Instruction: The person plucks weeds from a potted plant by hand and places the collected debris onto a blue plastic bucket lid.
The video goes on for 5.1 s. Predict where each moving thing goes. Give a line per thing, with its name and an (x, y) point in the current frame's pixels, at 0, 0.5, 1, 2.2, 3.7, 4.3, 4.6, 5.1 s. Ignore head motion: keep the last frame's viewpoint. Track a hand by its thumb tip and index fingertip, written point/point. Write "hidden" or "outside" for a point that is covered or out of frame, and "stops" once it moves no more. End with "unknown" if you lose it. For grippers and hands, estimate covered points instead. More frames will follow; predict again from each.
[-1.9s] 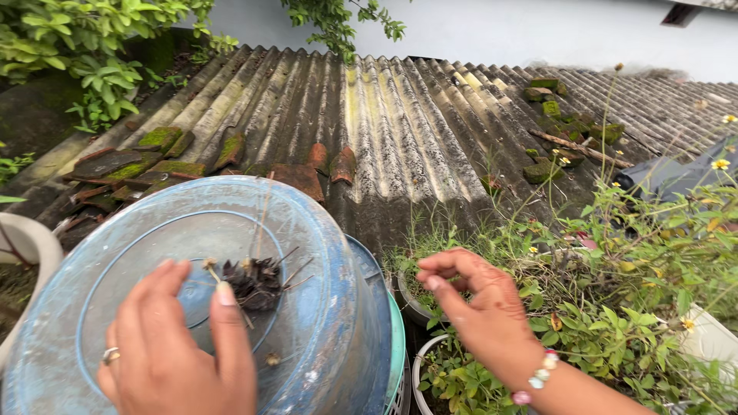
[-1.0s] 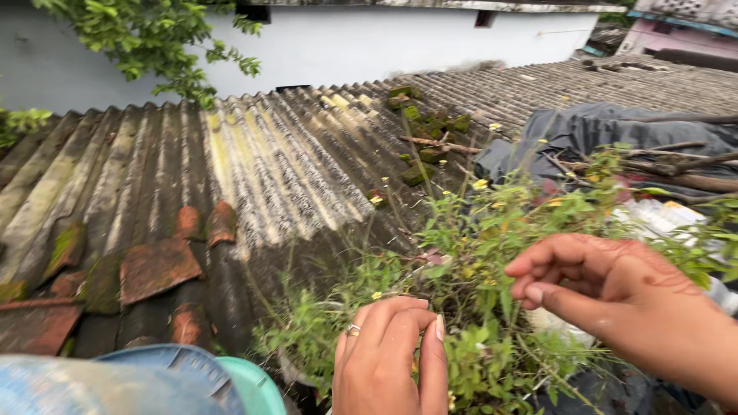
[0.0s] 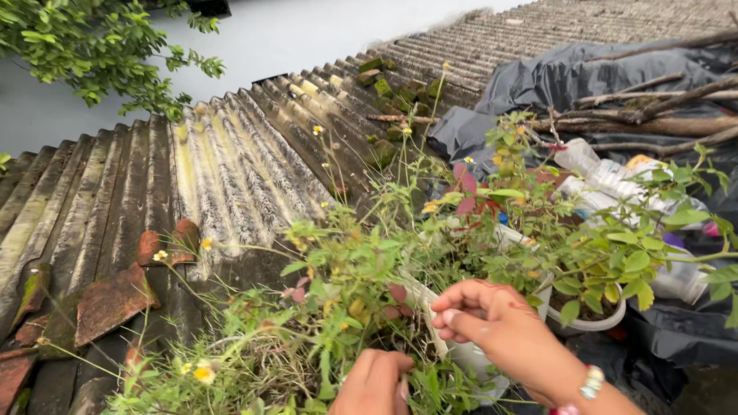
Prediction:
left hand: (397, 389)/(403, 364) outside/(393, 401) (380, 380)/(372, 359) (374, 337)/(377, 340) (367, 326)/(364, 347) (380, 357)/(372, 351) (402, 362)/(398, 365) (418, 337)/(414, 337)
right hand: (449, 317)/(440, 314) (434, 342)/(417, 336) (414, 348)/(402, 344) (396, 347)/(385, 334) (413, 317)/(419, 320) (411, 320)/(416, 327) (406, 333)/(414, 328) (413, 312)/(411, 314)

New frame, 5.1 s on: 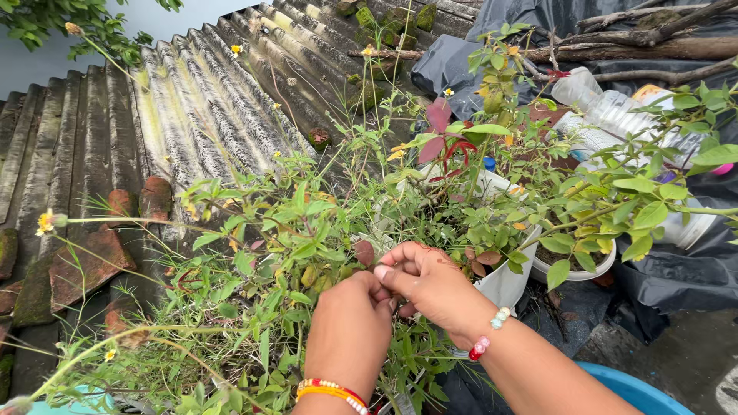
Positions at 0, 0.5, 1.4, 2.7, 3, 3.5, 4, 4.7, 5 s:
dark clump of dead leaves: (392, 300) (399, 310) hidden outside outside outside outside outside outside
left hand: (386, 300)/(383, 300) (344, 311)/(345, 306) (346, 325)/(352, 316) outside/(20, 365) outside outside outside outside outside
right hand: (383, 272)/(382, 273) (382, 290)/(381, 278) (378, 300)/(382, 287) outside outside outside outside outside outside

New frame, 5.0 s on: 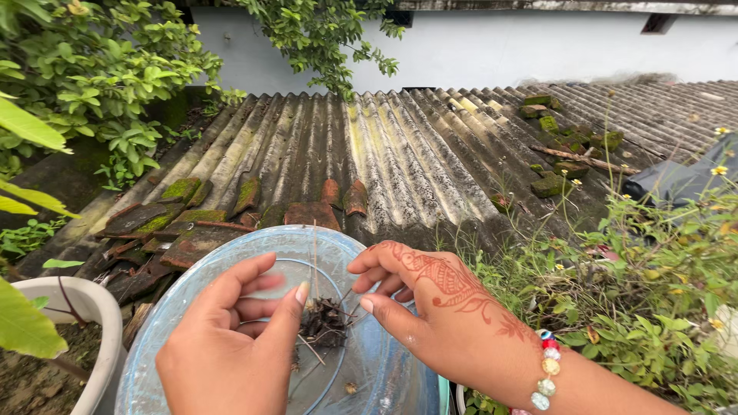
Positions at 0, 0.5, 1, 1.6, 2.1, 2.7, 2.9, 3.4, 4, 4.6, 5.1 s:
left hand: (293, 285)/(276, 265) (443, 265)/(439, 250) (628, 256)/(629, 238) outside outside/(725, 332) (705, 355)/(680, 336) (703, 357)/(671, 334) (683, 361)/(660, 340) (676, 365)/(654, 342) stops
right hand: (367, 304)/(355, 271) (483, 277)/(467, 254) (698, 293)/(645, 246) outside (736, 352)/(722, 347) (645, 373)/(625, 359) (632, 376)/(607, 371) (594, 385)/(565, 372) (601, 398)/(565, 381) (616, 380)/(596, 376) (603, 399)/(566, 375)

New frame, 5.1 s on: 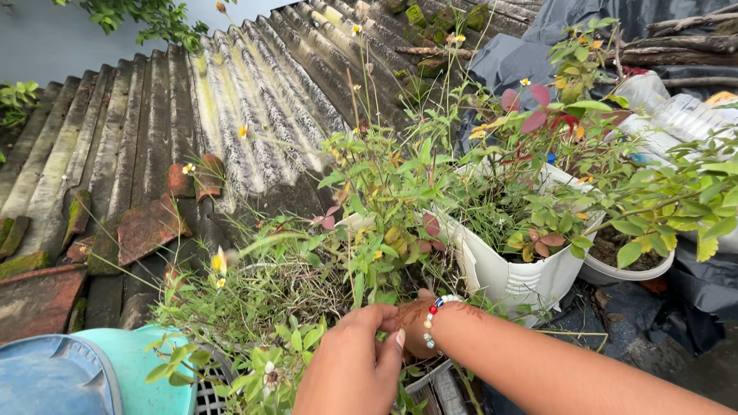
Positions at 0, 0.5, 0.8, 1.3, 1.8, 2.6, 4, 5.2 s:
left hand: (397, 337)/(391, 309) (400, 333)/(395, 314) (395, 328)/(391, 315) (388, 337)/(389, 307) (377, 392)/(389, 337) outside/(391, 410) (379, 366)/(399, 349) (391, 360)/(410, 334)
right hand: (406, 353)/(379, 334) (406, 351)/(391, 337) (397, 346)/(383, 324) (409, 337)/(402, 327) (424, 412)/(417, 389) outside/(395, 407) (445, 308)/(440, 303) (439, 337)/(442, 330)

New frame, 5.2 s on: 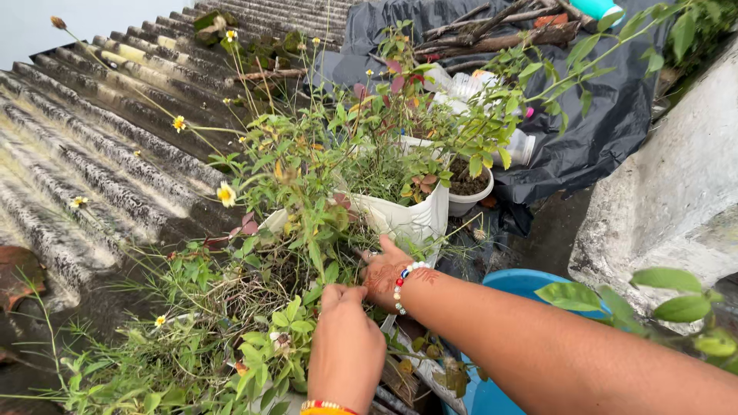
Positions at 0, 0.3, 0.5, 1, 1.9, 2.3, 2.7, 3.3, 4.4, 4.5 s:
left hand: (359, 318)/(363, 292) (360, 315)/(360, 288) (357, 314)/(357, 286) (354, 311)/(356, 285) (354, 303)/(351, 280) (370, 294)/(362, 276) (357, 292)/(350, 281) outside unknown
right hand: (379, 300)/(378, 294) (372, 307)/(371, 295) (377, 313)/(377, 298) (379, 322)/(376, 308) (394, 305)/(363, 292) (396, 265)/(384, 263) (376, 286)/(360, 272) (172, 406)/(162, 388) outside outside

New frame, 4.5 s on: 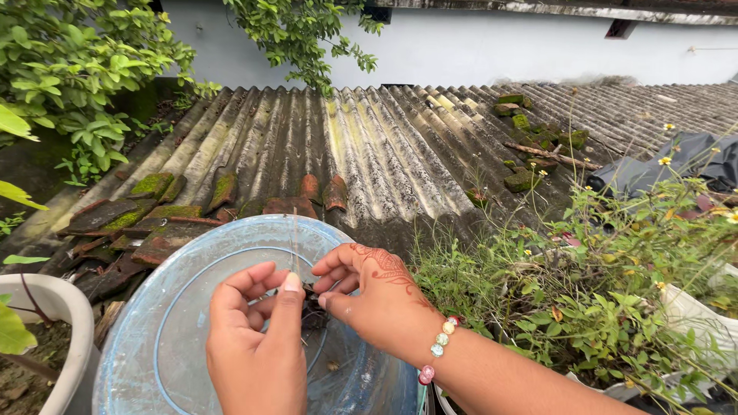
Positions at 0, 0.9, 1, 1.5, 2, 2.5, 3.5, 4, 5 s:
left hand: (290, 281)/(268, 268) (639, 251)/(623, 248) (696, 258)/(683, 267) outside outside/(734, 244) (653, 242)/(636, 240) (554, 297)/(547, 288) (604, 202)/(578, 189) (573, 344)/(570, 332)
right hand: (323, 301)/(319, 276) (643, 248)/(632, 252) (708, 252)/(694, 262) outside outside outside/(735, 294) (680, 316)/(670, 306) (681, 295)/(673, 289) (668, 322)/(656, 303)

